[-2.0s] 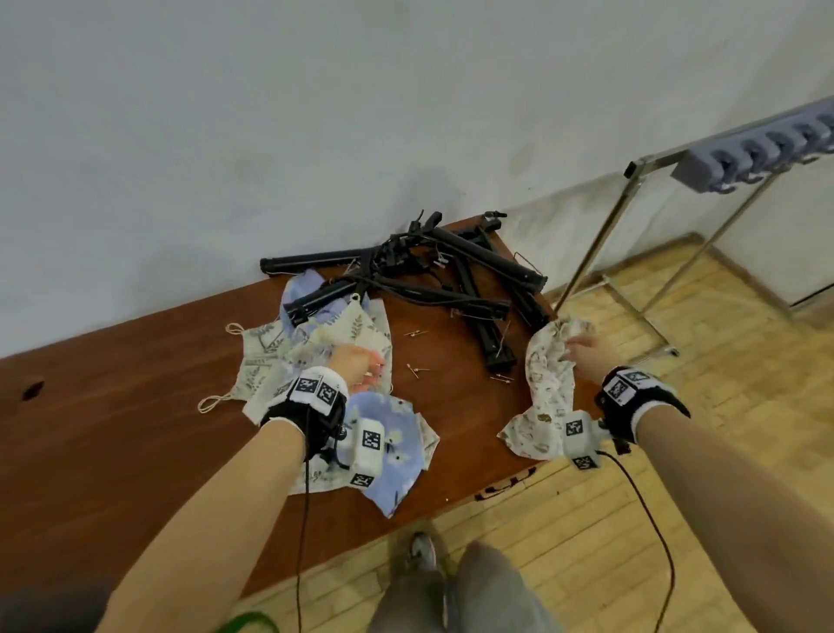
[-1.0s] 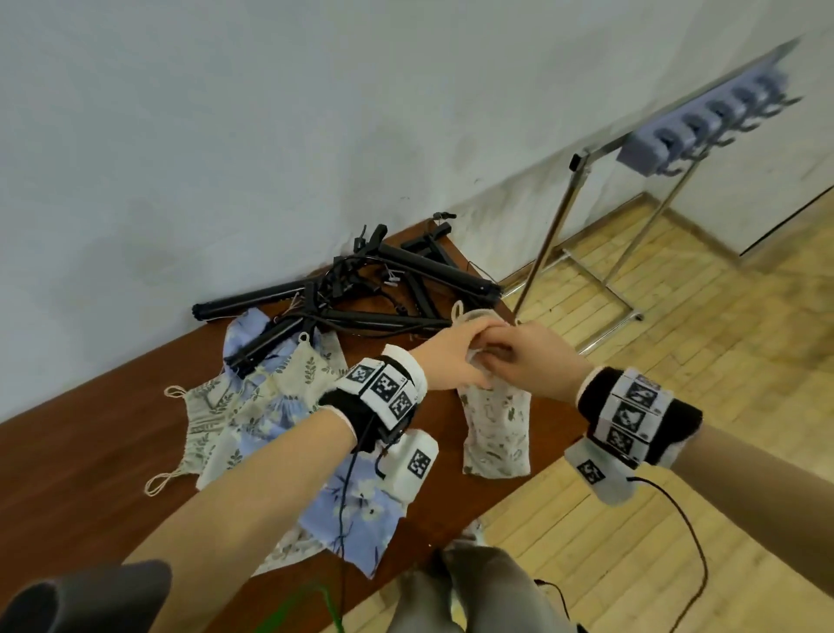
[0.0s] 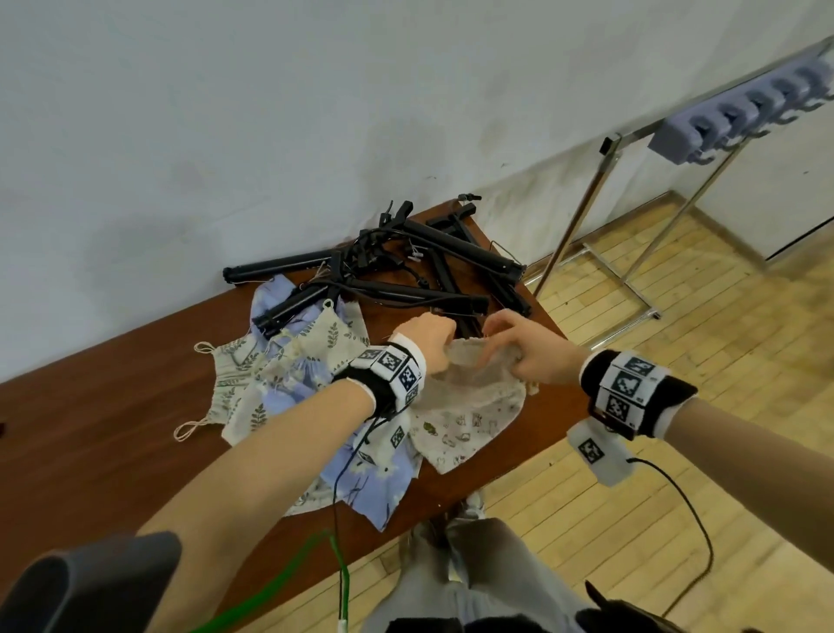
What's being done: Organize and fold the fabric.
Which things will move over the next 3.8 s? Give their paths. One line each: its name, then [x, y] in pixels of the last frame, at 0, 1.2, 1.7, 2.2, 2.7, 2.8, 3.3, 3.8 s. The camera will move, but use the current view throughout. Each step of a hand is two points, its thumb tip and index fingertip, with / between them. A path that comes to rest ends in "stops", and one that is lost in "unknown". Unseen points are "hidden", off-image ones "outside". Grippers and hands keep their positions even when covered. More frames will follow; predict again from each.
cream animal-print drawstring bag: [467, 407] [454, 449] [469, 436] [447, 423] [474, 376] [490, 378] [566, 434] [549, 368]
left hand: [438, 354]/[443, 347] [414, 434]/[411, 422] [423, 418]/[429, 391] [409, 423]/[395, 384] [394, 352]/[402, 355] [408, 359]/[432, 373] [479, 385]/[493, 388] [377, 348]/[383, 343]
right hand: [516, 365]/[484, 368] [492, 378]/[494, 377] [447, 392]/[450, 393] [466, 421]/[442, 388] [530, 369]/[537, 353] [545, 364]/[564, 361] [608, 383]/[627, 377] [565, 325]/[571, 309]

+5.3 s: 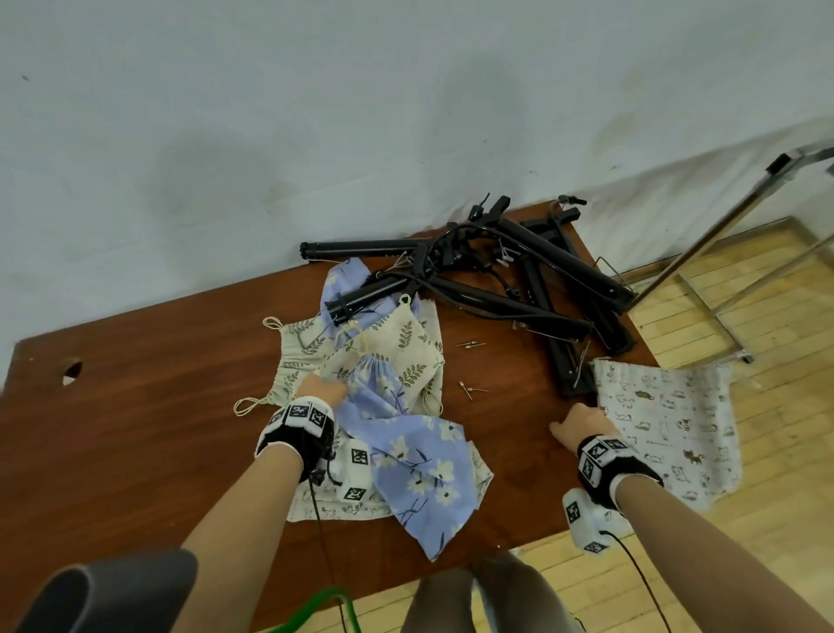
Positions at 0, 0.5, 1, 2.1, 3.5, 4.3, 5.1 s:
blue floral drawstring bag: [410, 459] [458, 439] [455, 385] [476, 433] [551, 479] [549, 493] [549, 493]
cream leaf-print drawstring bag: [384, 352] [384, 352] [384, 352] [384, 352] [384, 352] [361, 375] [380, 401]
small metal clip: [477, 389] [477, 389] [477, 389] [477, 389] [477, 389] [472, 388] [490, 344]
left hand: [340, 390]/[339, 392] [449, 391]/[457, 361] [431, 357]/[389, 337] [481, 419]/[487, 377] [463, 410]/[472, 401] [404, 403]/[403, 390] [421, 337]/[423, 333]
right hand: [552, 425]/[570, 434] [473, 314]/[465, 337] [508, 375]/[500, 380] [525, 349]/[534, 371] [593, 398]/[597, 364] [492, 394]/[475, 372] [496, 355]/[492, 354]

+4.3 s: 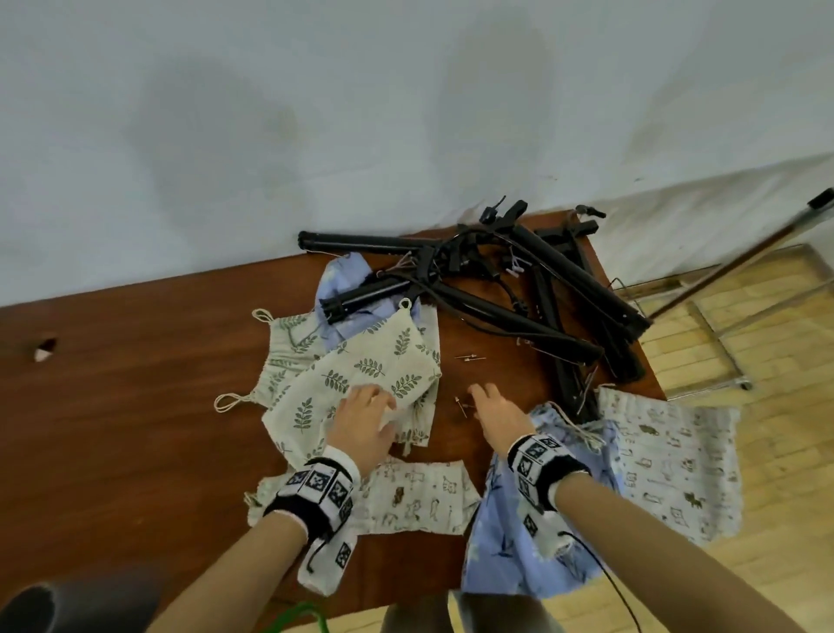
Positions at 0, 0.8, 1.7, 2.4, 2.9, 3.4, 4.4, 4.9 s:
cream leaf-print drawstring bag: [352, 385] [370, 412] [488, 466] [488, 487] [452, 413] [453, 424] [709, 474] [711, 594]
small metal clip: [468, 405] [492, 362] hidden hidden hidden hidden hidden hidden
left hand: [395, 418]/[395, 404] [419, 348]/[422, 342] [412, 460]/[397, 421] [444, 440]/[444, 415] [426, 411]/[432, 350] [417, 388]/[443, 387] [585, 444]/[552, 412] [645, 506]/[642, 471]
right hand: [488, 414]/[472, 387] [497, 374]/[492, 372] [538, 383]/[533, 357] [547, 459]/[582, 440] [591, 451]/[590, 413] [507, 413]/[487, 361] [809, 445]/[809, 400] [808, 508]/[783, 494]

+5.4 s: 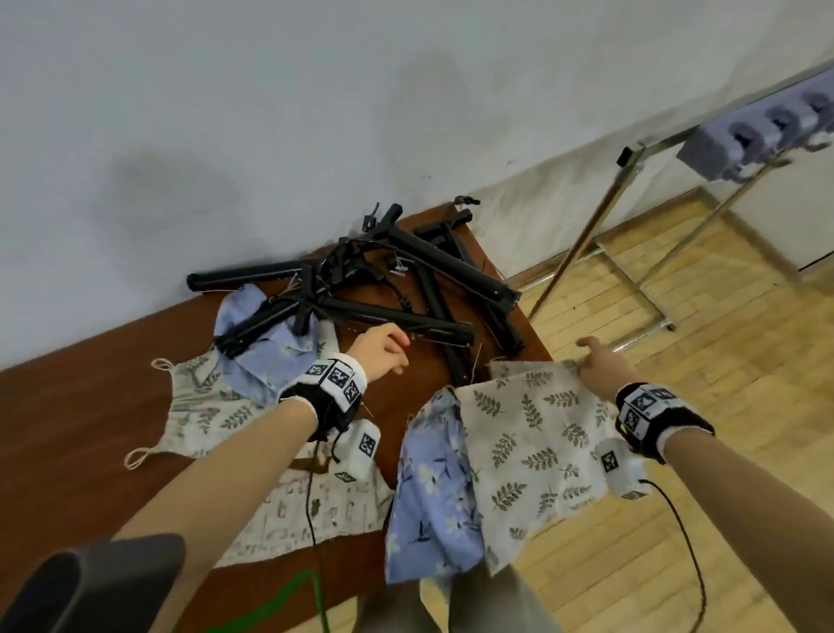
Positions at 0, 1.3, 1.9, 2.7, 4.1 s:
cream animal-print drawstring bag: [306, 512] [344, 457] [376, 391] [355, 404] [465, 383]
left hand: [398, 363]/[404, 353] [354, 420]/[364, 404] [326, 371]/[329, 367] [369, 379]/[398, 338] [355, 398]/[431, 362]
right hand: [581, 368]/[577, 346] [342, 370]/[348, 379] [435, 297]/[444, 323] [339, 314]/[339, 333] [550, 331]/[548, 361]

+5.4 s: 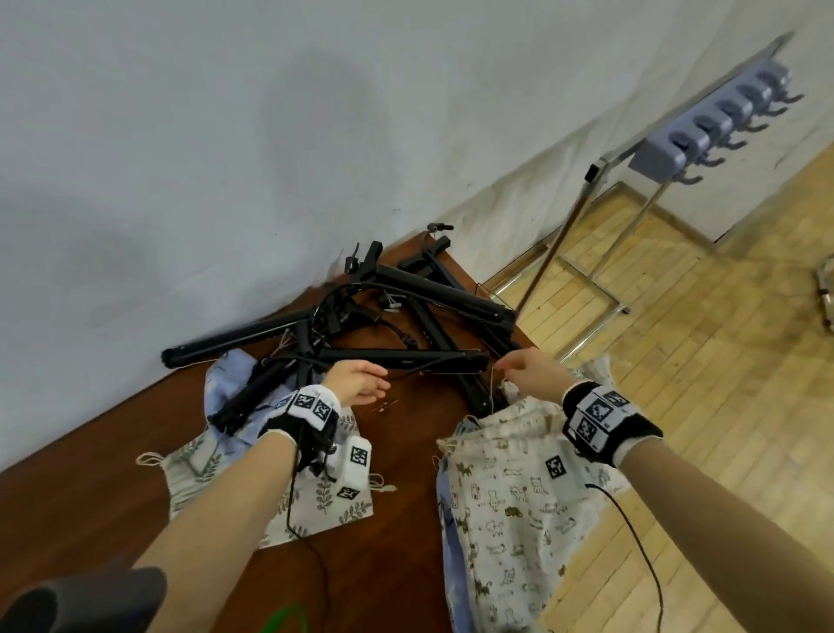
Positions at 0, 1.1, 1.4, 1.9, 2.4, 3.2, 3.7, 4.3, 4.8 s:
blue floral drawstring bag: [248, 398] [271, 417] [260, 410] [251, 418] [259, 433] [314, 452] [367, 429] [384, 515] [364, 523]
small metal clip: [387, 406] [374, 394] hidden hidden hidden hidden hidden hidden hidden
left hand: [376, 384]/[388, 379] [296, 492]/[286, 428] [271, 444]/[274, 438] [257, 415]/[275, 418] [244, 422]/[232, 402] [268, 383]/[256, 371] [316, 453]/[336, 412] [354, 478]/[321, 488] [370, 439]/[337, 476]
right hand: [512, 369]/[494, 369] [388, 424]/[389, 413] [351, 421]/[357, 422] [294, 422]/[287, 421] [335, 420]/[327, 417] [363, 374]/[376, 374] [442, 366]/[455, 377] [476, 417]/[485, 420] [365, 423]/[367, 448]

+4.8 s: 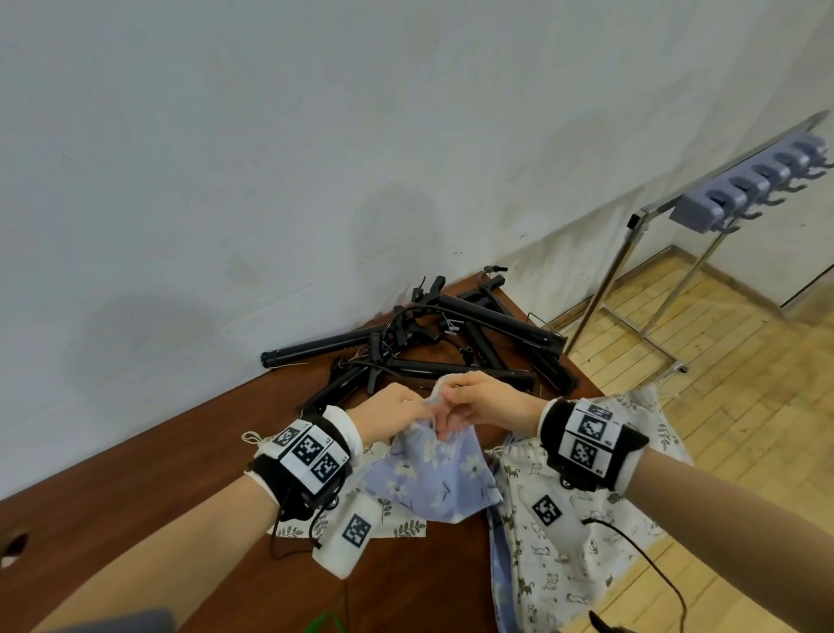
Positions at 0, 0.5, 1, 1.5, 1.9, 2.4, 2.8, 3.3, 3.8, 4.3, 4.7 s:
blue floral drawstring bag: [433, 470] [433, 463] [444, 456] [442, 417] [462, 418] [574, 537] [537, 522] [532, 517] stops
cream leaf-print drawstring bag: [358, 502] [358, 502] [358, 502] [358, 502] [358, 502] [358, 502] [358, 502] [358, 502] [358, 469] [352, 475] [325, 462]
left hand: [439, 407]/[414, 426] [426, 403]/[394, 405] [417, 419]/[396, 427] [382, 384]/[420, 380] [410, 382]/[386, 395] [492, 475]/[511, 479] [486, 438]/[485, 426] [370, 410]/[377, 406] [285, 429]/[288, 419] [277, 462]/[268, 465] [280, 407]/[274, 411]
right hand: [436, 392]/[437, 412] [460, 465]/[461, 475] [495, 458]/[481, 432] [497, 403]/[493, 372] [558, 386]/[570, 392] [701, 519]/[714, 520] [619, 433]/[615, 437] [530, 393]/[521, 387] [445, 413]/[433, 396] [438, 415]/[439, 412] [430, 353]/[429, 357]

